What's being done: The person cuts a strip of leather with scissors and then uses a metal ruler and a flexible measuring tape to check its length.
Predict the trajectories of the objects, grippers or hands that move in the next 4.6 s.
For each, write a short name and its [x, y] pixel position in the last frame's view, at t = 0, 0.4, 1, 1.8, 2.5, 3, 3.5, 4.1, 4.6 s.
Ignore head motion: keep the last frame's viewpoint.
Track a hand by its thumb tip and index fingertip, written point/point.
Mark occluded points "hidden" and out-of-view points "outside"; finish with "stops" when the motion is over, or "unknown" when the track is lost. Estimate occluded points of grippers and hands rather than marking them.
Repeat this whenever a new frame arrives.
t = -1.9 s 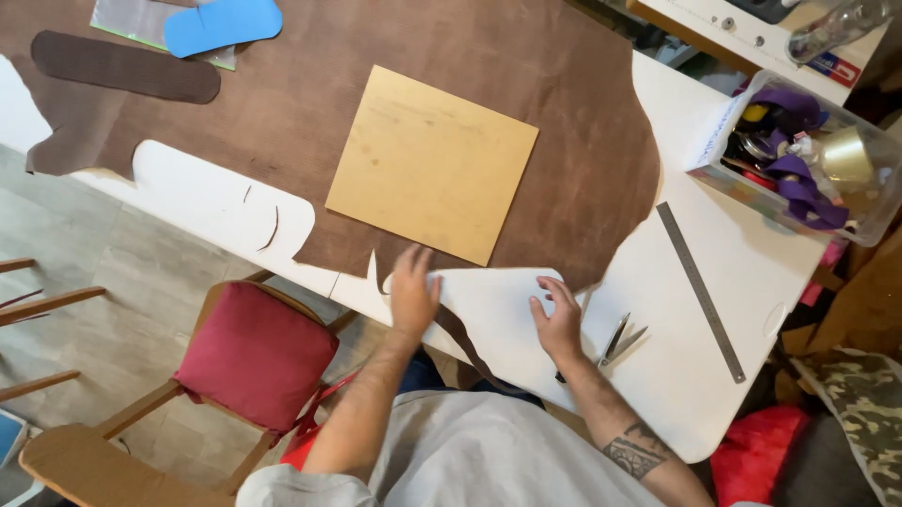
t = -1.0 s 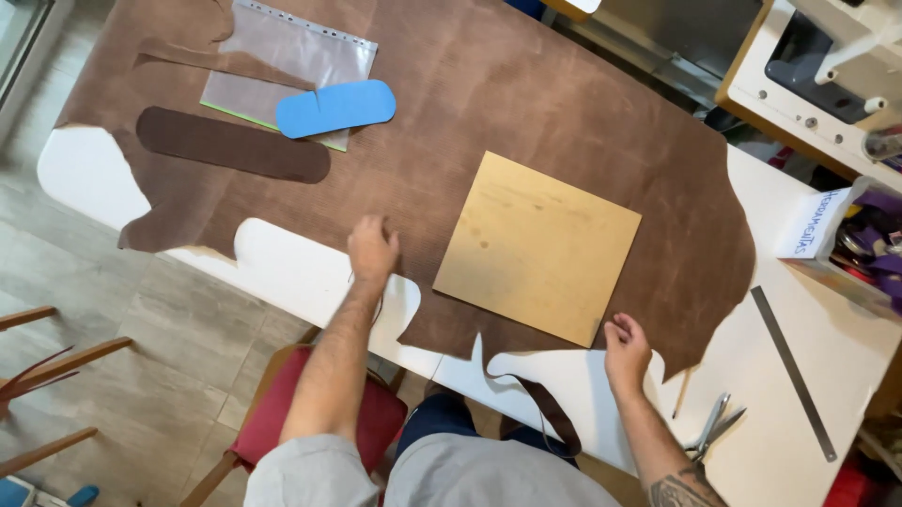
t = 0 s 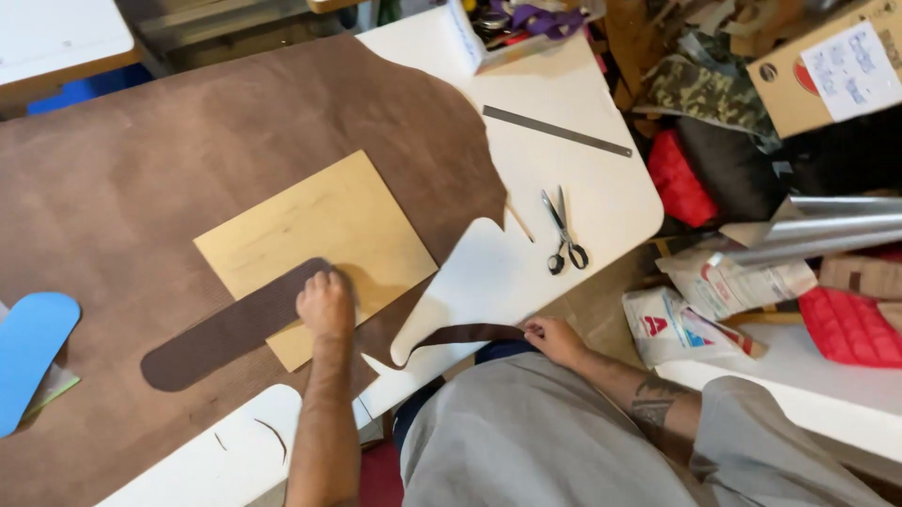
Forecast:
dark brown leather strip with rounded ends: [237, 324] [337, 279] [343, 275] [342, 285] stops
left hand: [333, 284]/[333, 287] [423, 262]/[414, 266] [271, 353]/[231, 347] [273, 361]/[237, 354] [276, 360]/[241, 351] [278, 360]/[243, 351] [308, 370]/[281, 361] [453, 353]/[445, 336] [477, 400]/[463, 396]
right hand: [526, 335]/[526, 327] [545, 332]/[542, 325] [431, 269]/[425, 239] [431, 272]/[424, 243] [433, 269]/[426, 241] [433, 269]/[426, 242] [504, 317]/[496, 312] [559, 232]/[555, 222] [577, 153]/[575, 136]

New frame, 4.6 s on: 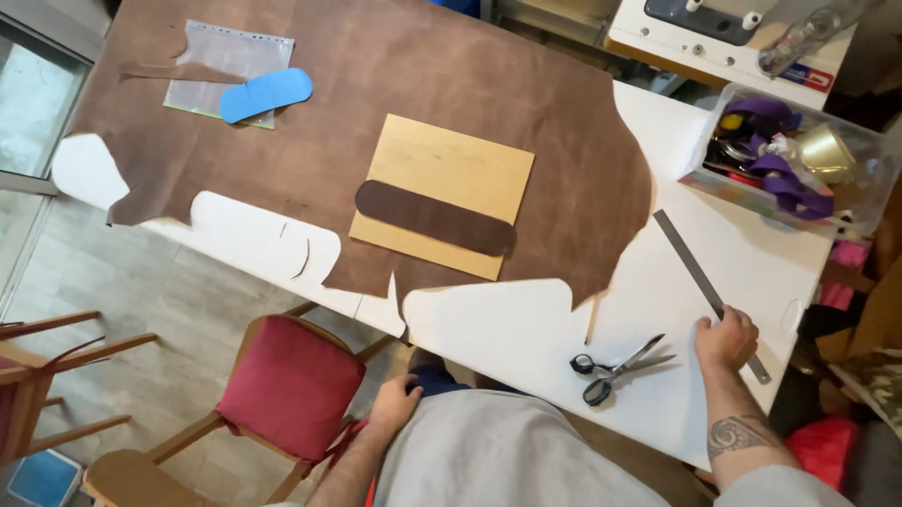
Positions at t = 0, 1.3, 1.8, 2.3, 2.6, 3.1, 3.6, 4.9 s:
left hand: [420, 387]/[417, 376] [355, 369]/[346, 344] [369, 484]/[366, 491] [358, 462]/[360, 452] [364, 476]/[370, 467] [349, 416]/[333, 390] [345, 218]/[339, 192] [362, 204]/[354, 183]
right hand: [707, 317]/[722, 303] [461, 269]/[452, 241] unknown

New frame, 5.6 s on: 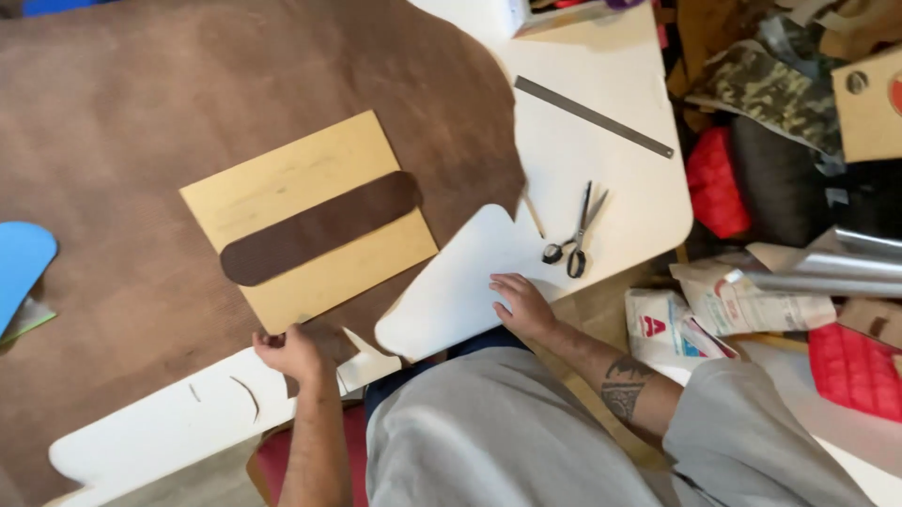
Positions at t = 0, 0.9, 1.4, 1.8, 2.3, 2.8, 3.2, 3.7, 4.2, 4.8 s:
left hand: [305, 323]/[271, 327] [335, 419]/[311, 411] [373, 383]/[353, 371] [395, 353]/[375, 337] [400, 323]/[382, 302] [359, 334]/[345, 322] [361, 359]/[344, 336] [350, 339]/[335, 321] [393, 312]/[381, 294] [418, 311]/[391, 280]
right hand: [492, 302]/[487, 285] [651, 151]/[655, 134] [654, 149]/[658, 135] [584, 175]/[587, 155] [437, 258]/[421, 218] [415, 239]/[418, 229] [293, 293]/[245, 267] [427, 256]/[420, 240] [609, 153]/[634, 128] [615, 138]/[617, 120]

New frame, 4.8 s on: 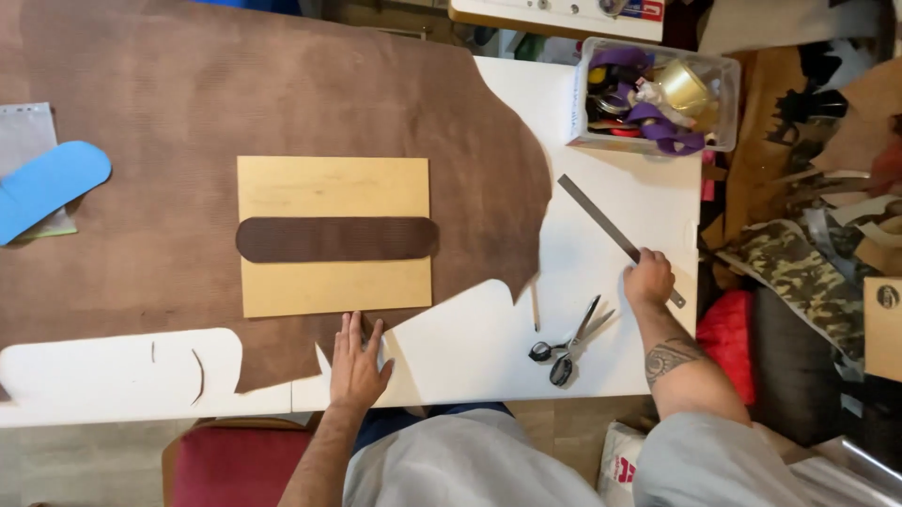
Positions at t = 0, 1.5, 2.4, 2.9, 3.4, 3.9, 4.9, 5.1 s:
pink flexible measuring tape: hidden hidden hidden hidden hidden [628, 213] [590, 213] [432, 296]
right hand: [633, 267]/[640, 251] [440, 406]/[439, 389] [430, 238]/[455, 224] [448, 248]/[450, 237] [433, 258]/[446, 236] [462, 310]/[468, 294] [586, 222]/[593, 212] [439, 301]/[439, 277]

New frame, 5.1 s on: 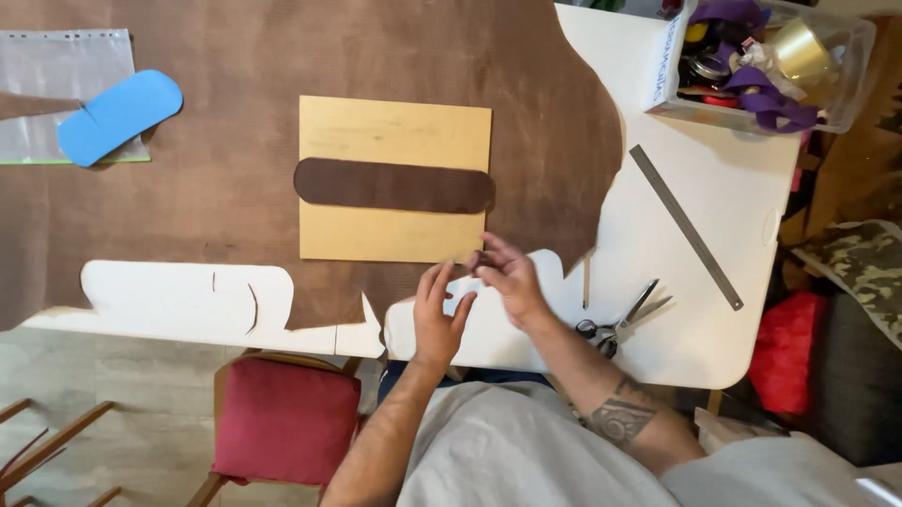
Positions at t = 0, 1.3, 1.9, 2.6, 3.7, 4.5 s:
pink flexible measuring tape: [476, 261] [281, 197] [262, 196] [292, 214] [287, 223] [314, 223]
left hand: [461, 288]/[446, 261] [282, 189]/[280, 180] [266, 178]/[264, 149] [277, 183]/[276, 166] [295, 182]/[287, 174] [303, 183]/[292, 174]
right hand: [481, 267]/[484, 242] [315, 225]/[322, 220] [313, 219]/[316, 217] [336, 254]/[337, 245] [328, 256]/[327, 248] [362, 257]/[366, 247]

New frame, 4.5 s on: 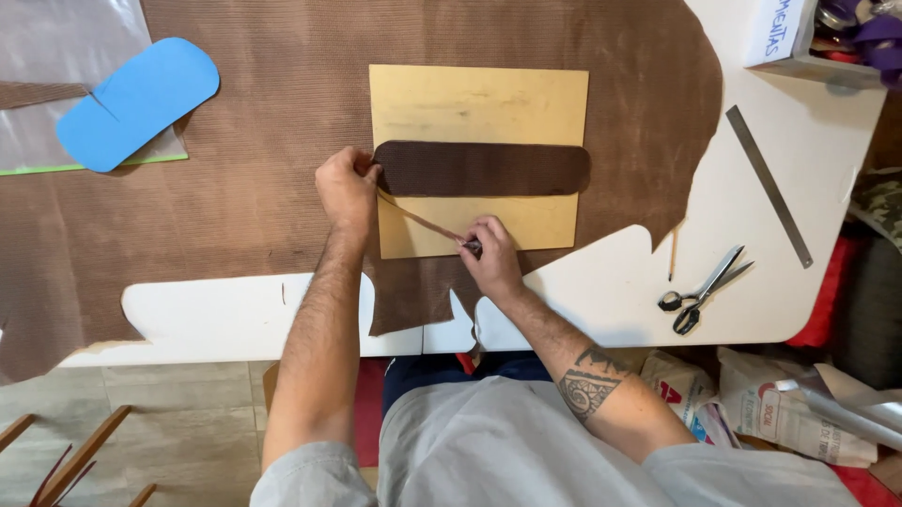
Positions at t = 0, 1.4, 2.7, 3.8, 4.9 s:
pink flexible measuring tape: [426, 223] [462, 209] [487, 201] [499, 188] [497, 193]
right hand: [461, 251]/[467, 240] [540, 229]/[547, 223] [584, 212]/[581, 208] [609, 169]/[612, 173] [618, 168]/[618, 180]

